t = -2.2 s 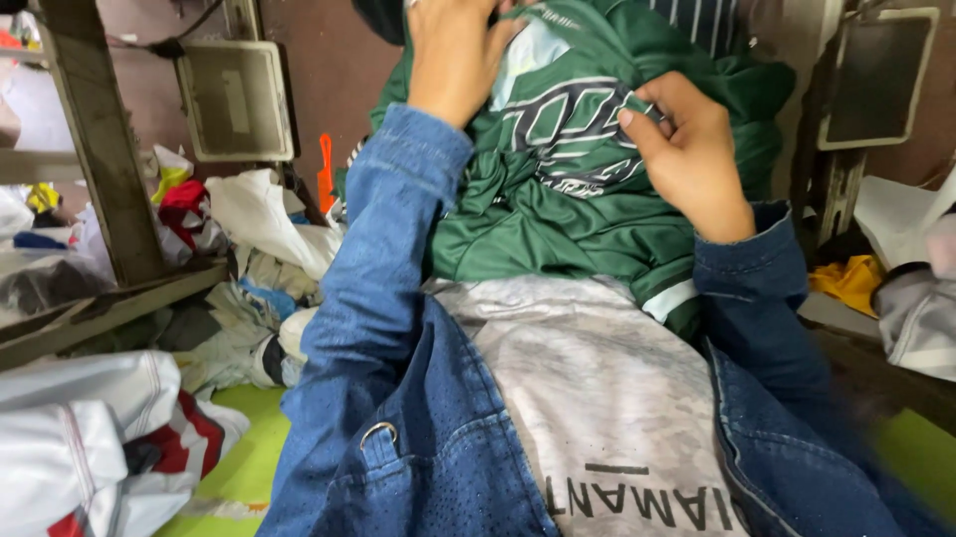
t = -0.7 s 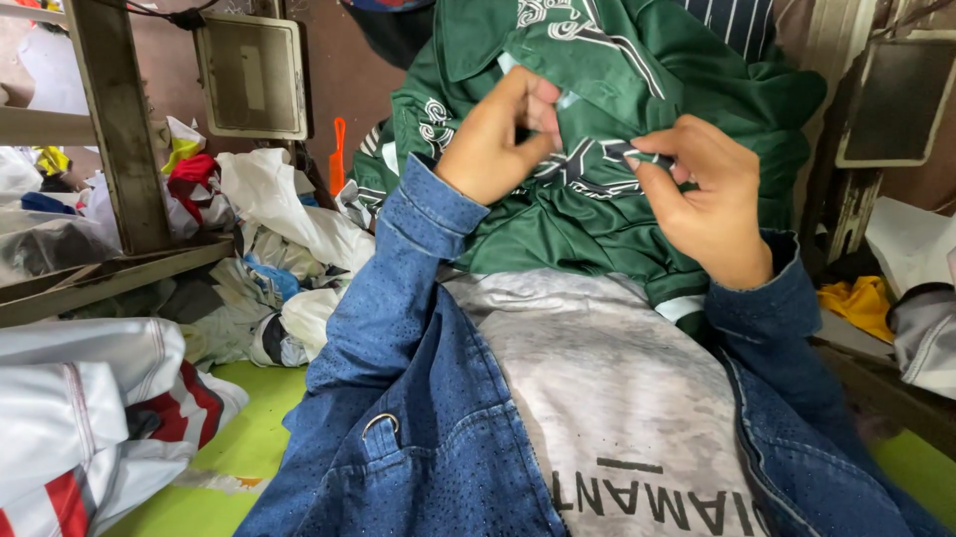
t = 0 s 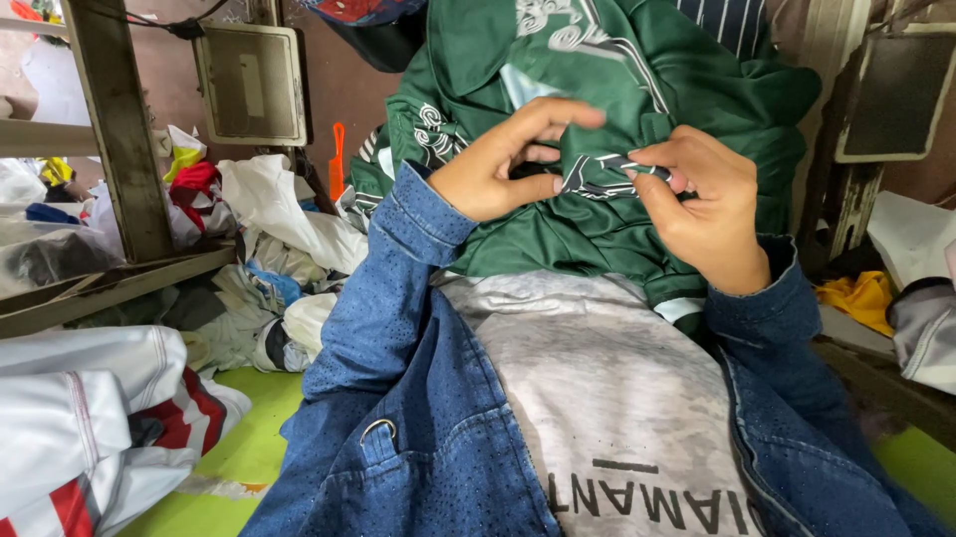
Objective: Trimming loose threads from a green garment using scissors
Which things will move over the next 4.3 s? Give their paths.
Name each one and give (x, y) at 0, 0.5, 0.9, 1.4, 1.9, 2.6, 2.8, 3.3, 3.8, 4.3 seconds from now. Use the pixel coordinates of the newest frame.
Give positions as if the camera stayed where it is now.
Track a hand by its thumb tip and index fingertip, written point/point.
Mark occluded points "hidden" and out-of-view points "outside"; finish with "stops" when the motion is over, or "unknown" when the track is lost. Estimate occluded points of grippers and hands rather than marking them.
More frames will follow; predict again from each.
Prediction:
green jersey with white print: (595, 152) (603, 133) (609, 131) (608, 133) (612, 134) (606, 138) (607, 140) (605, 140) (590, 143) (588, 144)
left hand: (560, 184)/(594, 127) (602, 158)/(597, 144) (593, 133)/(580, 126) (613, 137)/(596, 120) (618, 189)/(599, 181) (563, 140)/(582, 104) (565, 78)/(557, 106) (589, 131)/(551, 82) (500, 106)/(445, 154) (503, 99)/(452, 154)
right hand: (637, 165)/(634, 161) (625, 181)/(616, 192) (610, 192)/(602, 186) (651, 127)/(659, 152) (737, 173)/(748, 186) (703, 223)/(719, 225) (693, 223)/(739, 230) (757, 134)/(768, 161) (637, 128)/(669, 161) (636, 104)/(677, 147)

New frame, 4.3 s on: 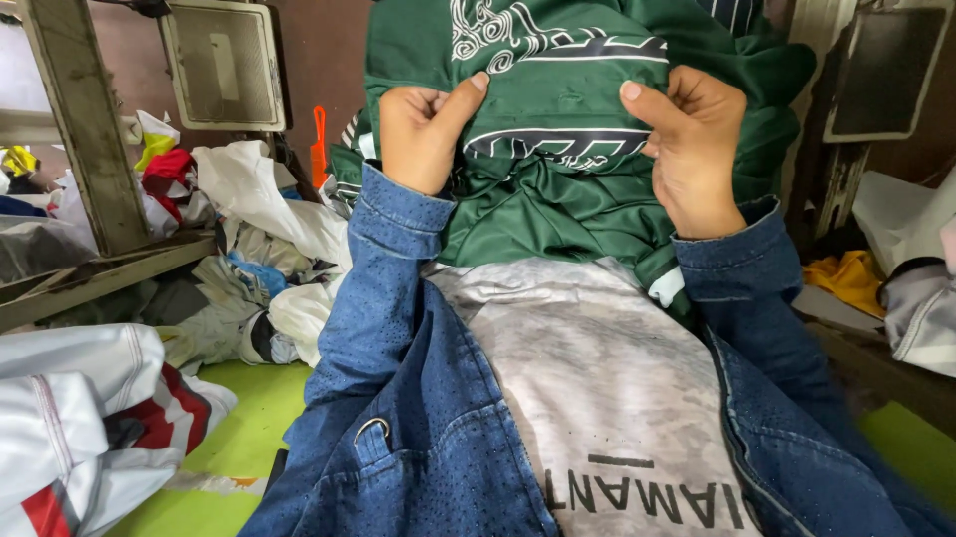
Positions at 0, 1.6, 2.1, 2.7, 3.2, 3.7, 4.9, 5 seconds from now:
green jersey with white print: (575, 127) (567, 108) (567, 108) (567, 108) (567, 108) (576, 127) stops
gold-handled scissors: hidden hidden hidden (322, 143) (753, 131) (720, 144) (719, 141) (706, 142)
right hand: (625, 84)/(668, 129) (597, 198)/(589, 186) (602, 200)/(597, 190) (566, 249)/(556, 237) (651, 171)/(684, 130) (670, 211)/(732, 162) (678, 190)/(790, 204) (669, 192)/(775, 205)

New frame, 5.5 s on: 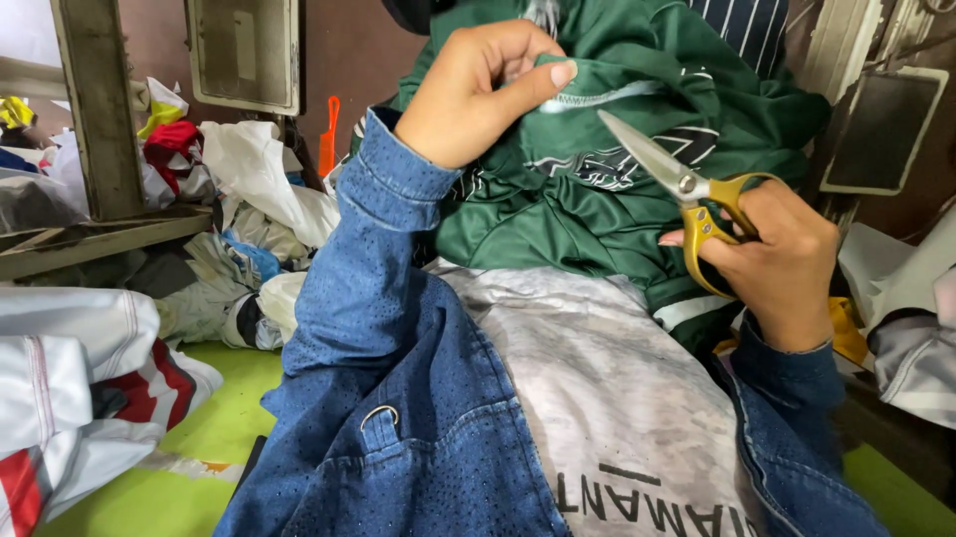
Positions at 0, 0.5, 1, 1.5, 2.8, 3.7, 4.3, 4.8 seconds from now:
gold-handled scissors: (693, 191) (691, 174) (686, 181) (718, 172) (683, 189) (686, 173) (674, 178) (649, 201)
left hand: (570, 71)/(559, 83) (578, 101)/(607, 92) (576, 112)/(599, 97) (567, 101)/(590, 94) (537, 127)/(525, 72) (551, 115)/(563, 99) (542, 101)/(535, 107) (513, 81)/(512, 96)
right hand: (664, 219)/(753, 244) (644, 213)/(738, 215) (643, 225)/(715, 216) (672, 217)/(762, 238) (647, 234)/(714, 228) (661, 200)/(731, 218) (643, 224)/(712, 235) (630, 256)/(675, 256)

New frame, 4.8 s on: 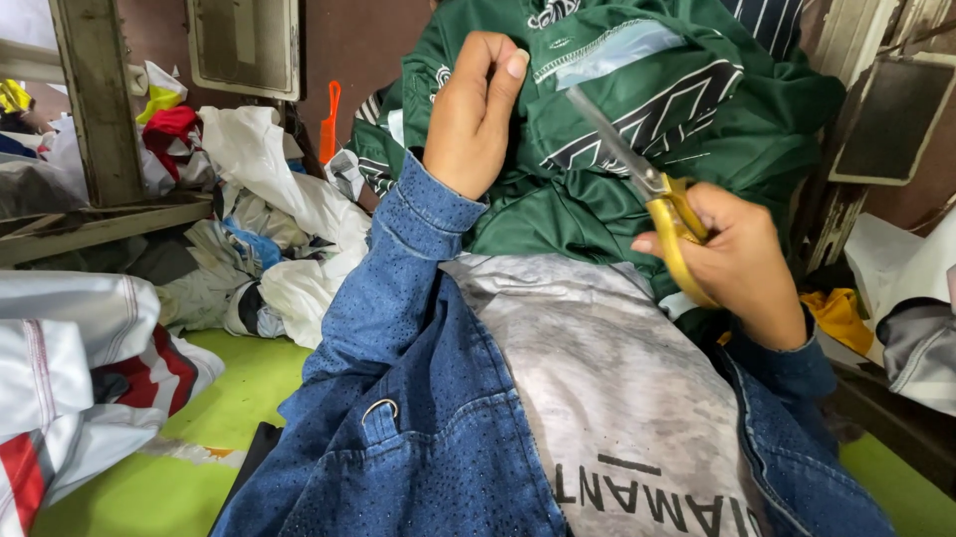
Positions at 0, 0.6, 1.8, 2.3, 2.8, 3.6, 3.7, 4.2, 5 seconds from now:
gold-handled scissors: (656, 188) (630, 195) (628, 196) (631, 190) (634, 184) (660, 161) (658, 163) (650, 163) (679, 154)
left hand: (517, 60)/(516, 77) (539, 70)/(539, 91) (527, 66)/(511, 55) (544, 83)/(531, 67) (550, 84)/(516, 66) (540, 74)/(508, 55) (536, 71)/(507, 55) (540, 78)/(522, 58) (558, 104)/(555, 83)
right hand: (635, 244)/(681, 244) (659, 231)/(660, 277) (659, 225)/(646, 269) (662, 227)/(645, 265) (694, 213)/(653, 267) (628, 209)/(705, 209) (625, 208)/(707, 212) (631, 203)/(708, 217) (653, 194)/(729, 234)

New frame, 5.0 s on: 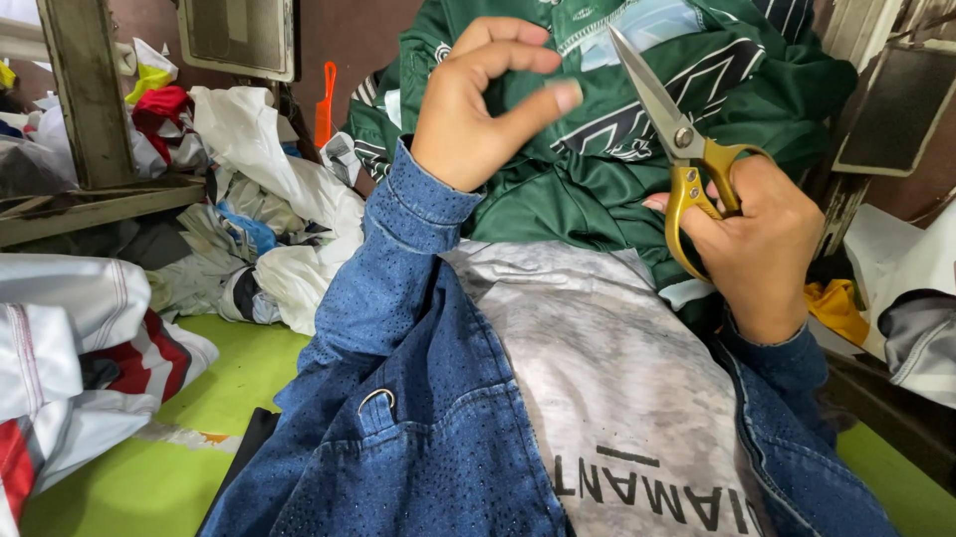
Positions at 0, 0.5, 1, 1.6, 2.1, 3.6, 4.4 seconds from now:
gold-handled scissors: (686, 142) (679, 144) (662, 146) (666, 142) (687, 142) (689, 177) (684, 173)
left hand: (562, 87)/(560, 64) (434, 6)/(438, 22) (554, 63)/(514, 8) (565, 69)/(526, 17) (559, 79)/(554, 43) (505, 53)/(472, 38) outside
right hand: (657, 183)/(734, 224) (652, 189)/(734, 225) (649, 186)/(712, 217) (670, 185)/(722, 216) (652, 186)/(726, 218) (635, 236)/(682, 221) (633, 234)/(684, 222)

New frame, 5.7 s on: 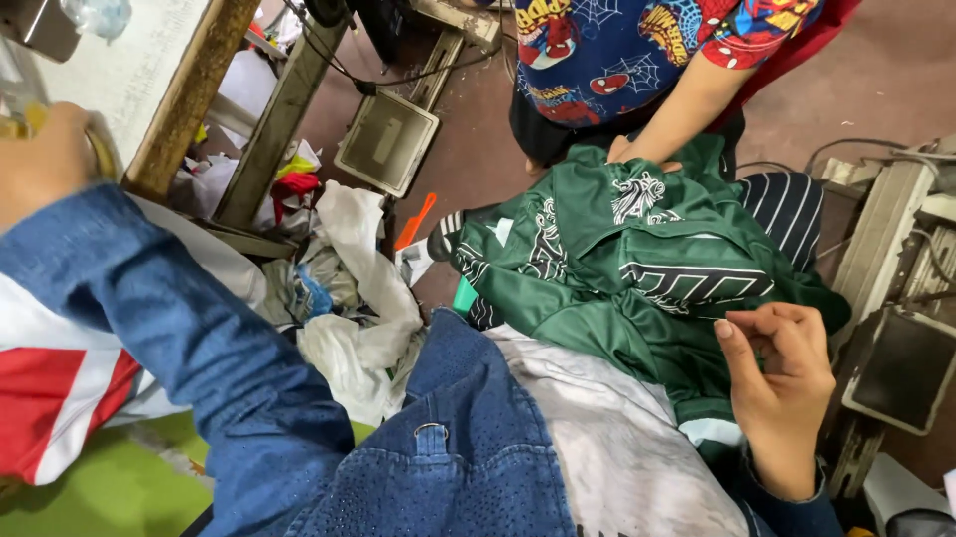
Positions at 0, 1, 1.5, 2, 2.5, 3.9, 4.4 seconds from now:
green jersey with white print: (642, 268) (655, 272) (655, 279) stops
left hand: (74, 111)/(57, 141) (619, 283)/(604, 264) (646, 260)/(623, 252) (644, 265)/(653, 245) (631, 241)/(649, 240) (652, 244)/(642, 237) (650, 249)/(639, 223)
right hand: (727, 323)/(732, 317) (821, 263)/(805, 275) (768, 257)/(780, 278) (782, 269)/(792, 279) (776, 277)/(791, 289) (747, 280)/(767, 290) (755, 281)/(774, 288)

